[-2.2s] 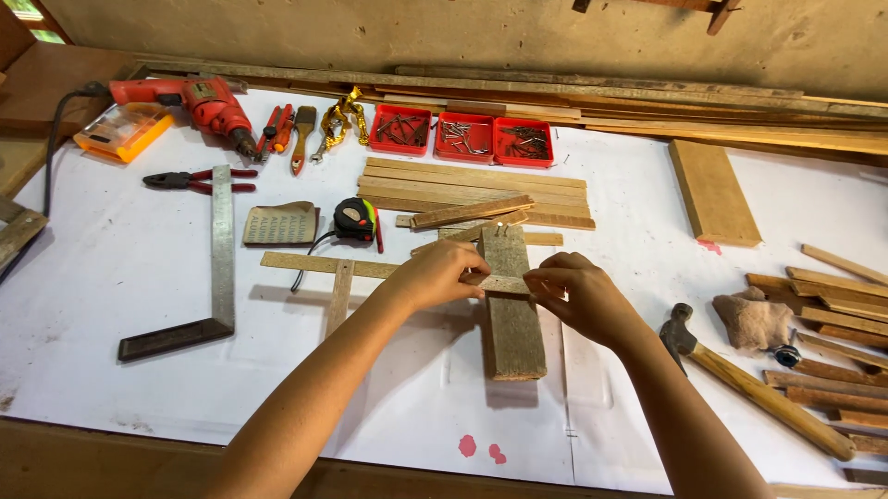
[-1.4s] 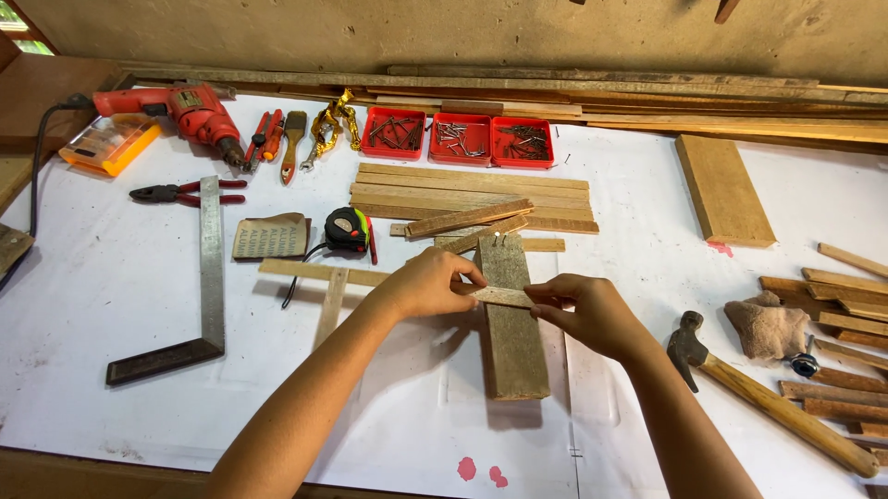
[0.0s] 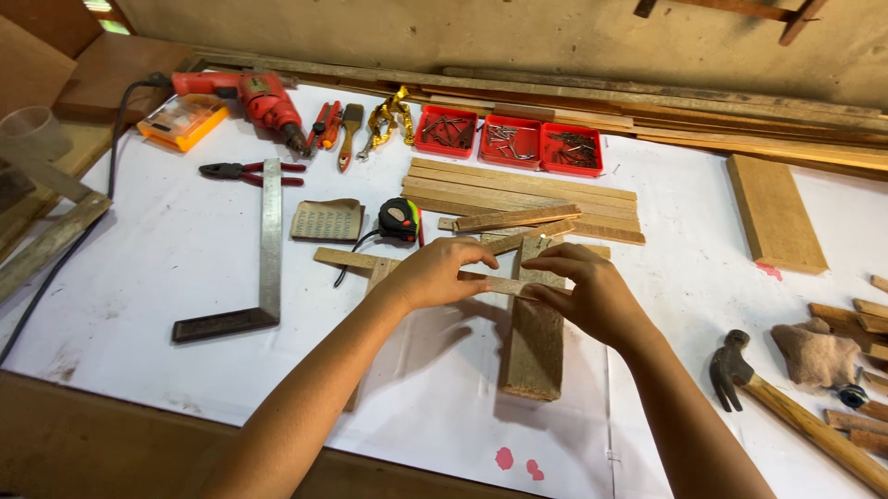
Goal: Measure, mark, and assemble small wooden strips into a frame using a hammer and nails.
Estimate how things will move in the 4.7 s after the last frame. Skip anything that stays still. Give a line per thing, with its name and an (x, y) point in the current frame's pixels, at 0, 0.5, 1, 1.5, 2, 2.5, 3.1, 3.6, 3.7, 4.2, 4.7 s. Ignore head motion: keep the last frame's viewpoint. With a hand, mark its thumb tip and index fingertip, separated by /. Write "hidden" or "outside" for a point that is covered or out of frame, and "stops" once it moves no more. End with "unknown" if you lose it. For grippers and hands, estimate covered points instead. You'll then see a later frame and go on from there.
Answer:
metal try square: (271, 259) (271, 259) (263, 230) (267, 230) (342, 218) (475, 257) (507, 277) (507, 279) (506, 278) (502, 285) (509, 296)
thick rough wooden block: (537, 322) (537, 322) (537, 322) (537, 322) (537, 322) (537, 322) (537, 322) (537, 322) (537, 322) (547, 315) (613, 317)
left hand: (490, 290)/(493, 267) (323, 243)/(322, 226) (254, 230)/(240, 226) (267, 217)/(258, 230) (341, 206)/(329, 215) (477, 243)/(467, 241) (514, 261)/(498, 262) (513, 263)/(497, 264) (512, 263)/(496, 265) (509, 267)/(494, 268) (519, 280)/(506, 283)
right hand: (528, 293)/(529, 264) (364, 245)/(354, 236) (273, 227)/(264, 216) (271, 215)/(267, 205) (344, 209)/(334, 201) (483, 249)/(476, 239) (526, 289)/(527, 245) (514, 305)/(536, 237) (528, 276)/(553, 233) (520, 275)/(569, 245) (569, 268)/(618, 245)

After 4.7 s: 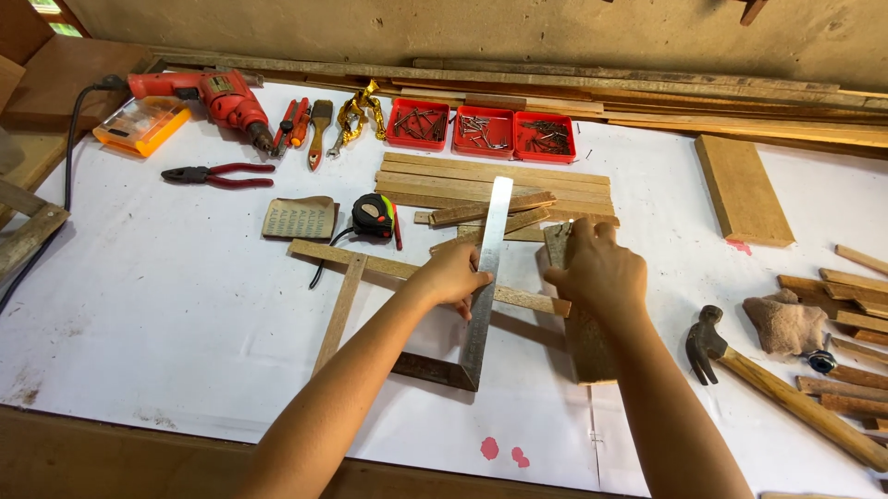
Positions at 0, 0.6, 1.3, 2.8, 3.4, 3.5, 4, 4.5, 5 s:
T-shaped wooden strip assembly: (402, 272) (402, 272) (396, 259) (388, 289) stops
metal try square: (484, 291) (484, 294) (466, 299) (466, 307) (466, 307) (466, 307) (466, 307) (479, 303) (476, 309)
thick rough wooden block: (586, 305) (604, 299) (624, 288) stops
short wooden strip: (490, 209) (490, 209) (490, 209) (490, 209) (467, 192) (469, 191) (495, 184) stops
short wooden strip: (506, 226) (506, 226) (506, 226) (496, 225) (481, 204) (482, 204) (485, 196) stops
left hand: (492, 276)/(480, 279) (490, 293)/(475, 241) (459, 299)/(461, 269) (459, 257)/(451, 242) (439, 200)/(447, 184) (440, 196)/(449, 179) (458, 230)/(451, 221) (479, 322)/(468, 301) (487, 318)/(470, 276)
right hand: (539, 261)/(586, 235) (584, 264)/(596, 222) (471, 310)/(472, 281) (493, 250)/(497, 225) (481, 206)/(480, 182) (480, 203)/(480, 181) (493, 235)/(486, 218) (498, 308)/(493, 290) (494, 300)/(488, 283)

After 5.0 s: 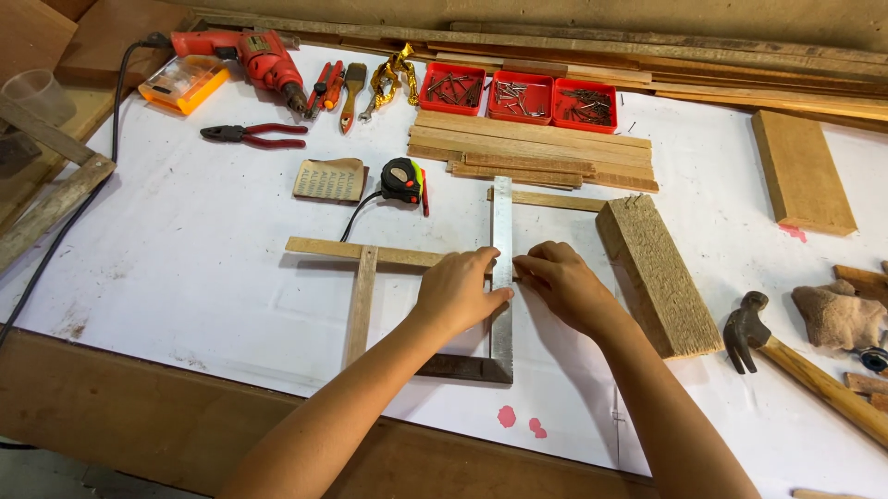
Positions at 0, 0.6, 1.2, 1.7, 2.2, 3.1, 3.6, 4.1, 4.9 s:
red pencil: (425, 194) (425, 194) (425, 194) (425, 194) (425, 194) (431, 180) (469, 186) (529, 228) (554, 241)
left hand: (511, 297)/(497, 253) (508, 300)/(508, 242) (506, 298)/(500, 245) (507, 299)/(503, 246) (488, 250)/(481, 222) (412, 195)/(419, 174) (452, 189)/(453, 192) (515, 249)/(510, 243) (501, 294)/(514, 243)
right hand: (519, 279)/(515, 261) (525, 275)/(517, 255) (521, 277)/(511, 257) (522, 278)/(512, 257) (495, 235)/(486, 210) (422, 180)/(435, 171) (474, 182)/(483, 174) (522, 233)/(517, 231) (542, 233)/(537, 242)

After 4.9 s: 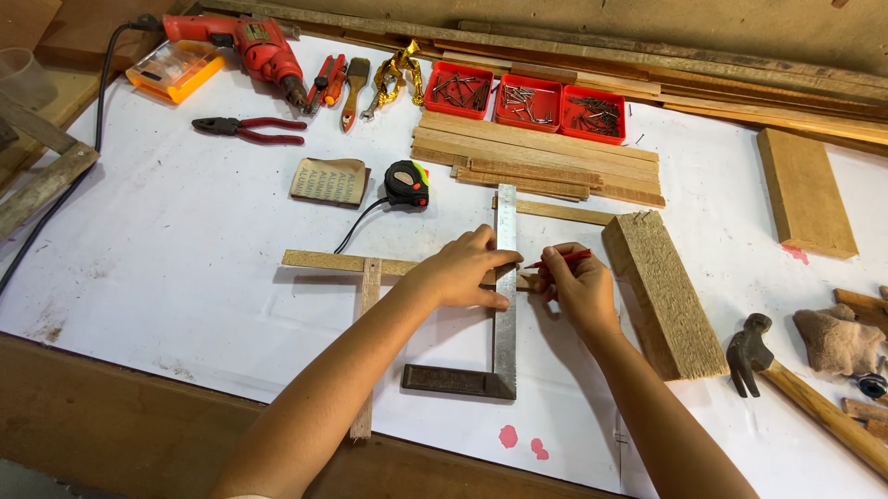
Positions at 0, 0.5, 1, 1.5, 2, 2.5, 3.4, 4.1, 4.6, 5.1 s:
red pencil: (561, 259) (551, 262) (547, 265) (546, 275) (555, 271) (549, 275) (542, 283) (549, 292) (563, 238) (567, 222)
left hand: (505, 313)/(520, 259) (505, 319)/(519, 261) (505, 319)/(520, 262) (505, 317)/(520, 262) (506, 318)/(521, 264) (506, 319)/(521, 263) (506, 320)/(520, 264) (505, 322)/(521, 265) (543, 241)/(548, 221) (527, 222)/(524, 222)
right hand: (549, 251)/(544, 260) (534, 259)/(537, 263) (529, 263)/(532, 271) (525, 276)/(530, 278) (534, 267)/(537, 277) (526, 272)/(531, 280) (521, 278)/(527, 281) (528, 293)/(534, 295) (562, 244)/(562, 235) (563, 229)/(559, 221)

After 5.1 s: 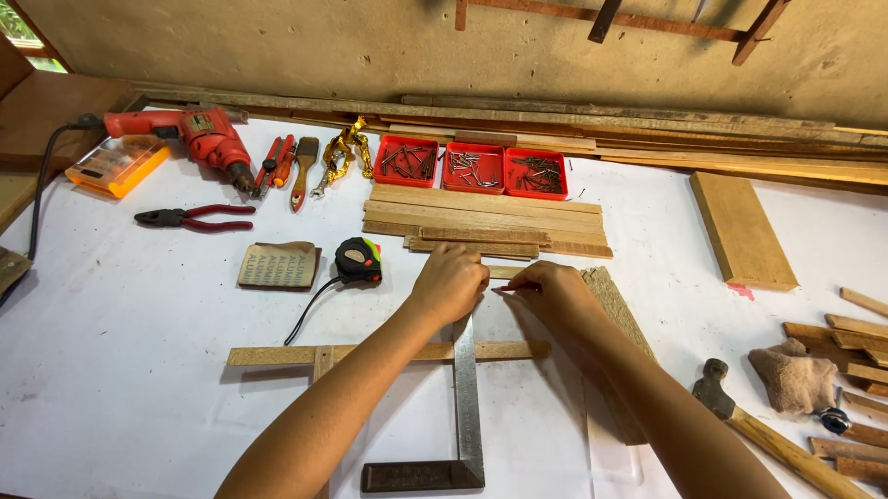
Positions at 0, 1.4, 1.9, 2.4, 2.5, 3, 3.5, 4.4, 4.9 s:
T-shaped wooden strip assembly: (377, 353) (377, 353) (377, 353) (377, 353) (377, 353) (377, 353) (377, 353) (384, 341) (402, 334)
metal try square: (466, 381) (492, 353) (662, 283) (694, 236) (691, 234) (678, 247) (680, 259) stops
left hand: (482, 288)/(479, 287) (464, 352)/(498, 331) (622, 279)/(645, 260) (674, 255)/(687, 235) (663, 251)/(678, 239) (656, 263)/(666, 260) (640, 301)/(659, 291) (477, 356)/(477, 350) (492, 358)/(494, 351)
right hand: (516, 293)/(512, 285) (490, 387)/(495, 355) (666, 307)/(654, 266) (682, 253)/(687, 235) (678, 250)/(683, 238) (669, 260)/(679, 251) (656, 288)/(664, 282) (510, 360)/(508, 343) (539, 349)/(546, 321)

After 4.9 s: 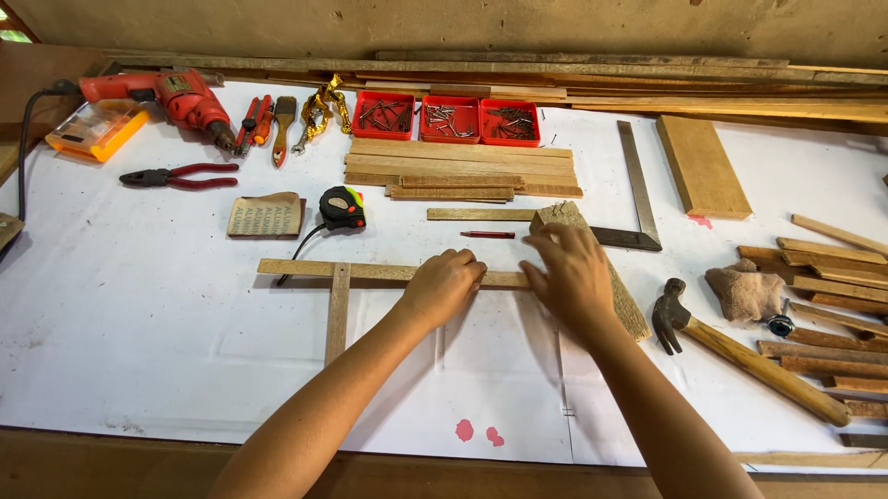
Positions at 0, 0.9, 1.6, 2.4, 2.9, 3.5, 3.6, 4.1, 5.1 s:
T-shaped wooden strip assembly: (391, 273) (367, 240) (382, 250) (380, 257) (378, 249) (374, 259) (373, 248) (373, 260) (383, 261)
thick rough wooden block: (599, 273) (541, 295) (498, 314) stops
left hand: (475, 285)/(476, 279) (460, 253)/(468, 235) (471, 268)/(477, 241) (472, 269)/(471, 253) (464, 263)/(461, 249) (463, 265)/(458, 251) (460, 262)/(456, 248) (462, 263)/(459, 249) (448, 169)/(448, 160)
right hand: (516, 271)/(522, 246) (512, 287)/(558, 212) (502, 274)/(511, 245) (504, 270)/(499, 252) (496, 269)/(491, 250) (499, 267)/(488, 249) (494, 266)/(485, 248) (496, 268)/(488, 246) (475, 180)/(467, 166)

